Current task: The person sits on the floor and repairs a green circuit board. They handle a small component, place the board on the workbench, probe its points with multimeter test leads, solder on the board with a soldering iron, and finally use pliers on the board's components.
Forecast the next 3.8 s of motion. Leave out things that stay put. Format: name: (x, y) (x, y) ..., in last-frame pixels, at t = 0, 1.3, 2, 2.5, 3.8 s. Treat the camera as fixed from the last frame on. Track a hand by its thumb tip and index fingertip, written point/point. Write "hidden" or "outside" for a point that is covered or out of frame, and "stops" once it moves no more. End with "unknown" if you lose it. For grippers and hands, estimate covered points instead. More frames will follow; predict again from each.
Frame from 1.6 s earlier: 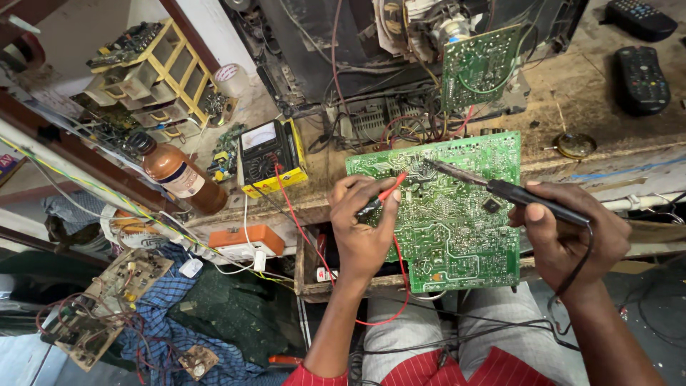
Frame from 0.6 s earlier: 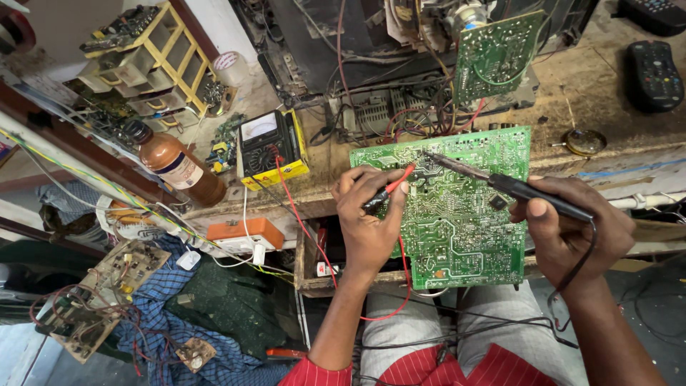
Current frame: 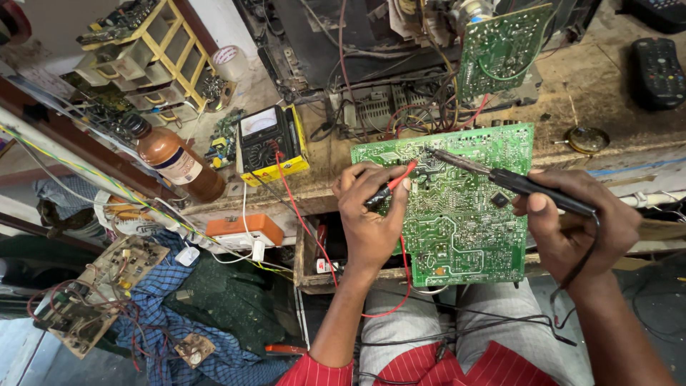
black-handled soldering iron: (516, 182) (521, 165) (523, 159) (553, 162) outside
right hand: (540, 188)/(543, 170) (544, 171)/(553, 152) (552, 161)/(554, 149) (591, 170)/(594, 162) outside

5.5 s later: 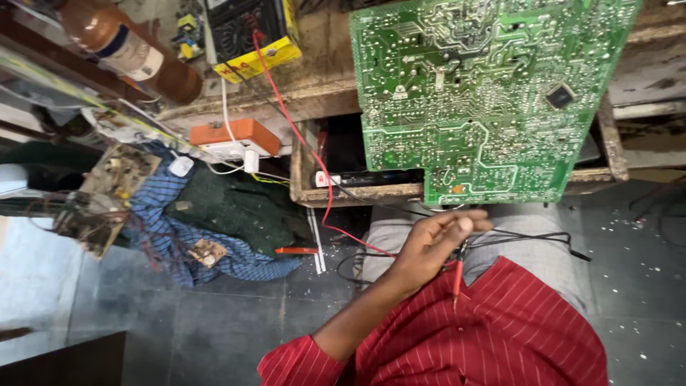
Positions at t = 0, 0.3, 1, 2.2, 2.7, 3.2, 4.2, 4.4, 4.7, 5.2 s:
red multimeter test probe: (458, 279) (484, 265) stops
large green circuit board: (480, 99) (476, 89) (476, 89) hidden hidden (488, 76) (477, 93) stops
teal-handled cutting pliers: hidden hidden hidden hidden hidden hidden (500, 232) (498, 206) (511, 145) (502, 79)
left hand: (467, 226)/(484, 218) (457, 205)/(486, 212) (397, 197)/(448, 206) unknown

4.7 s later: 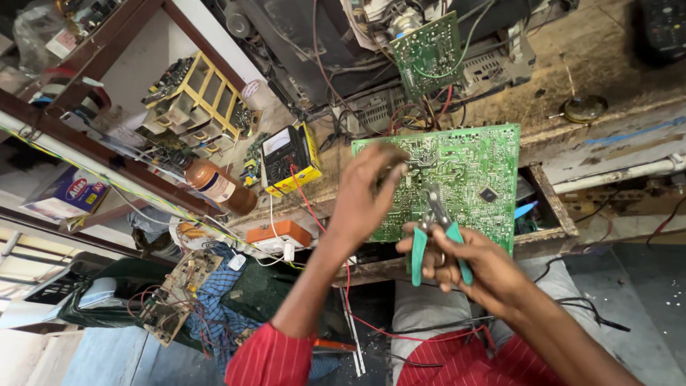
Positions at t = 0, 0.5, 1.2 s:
teal-handled cutting pliers: (437, 229) (422, 190) (418, 189)
left hand: (406, 171)/(406, 161) (411, 147)/(413, 137) (414, 146)/(416, 140)
right hand: (438, 233)/(410, 231) (422, 191)/(400, 195) (419, 190)/(399, 193)

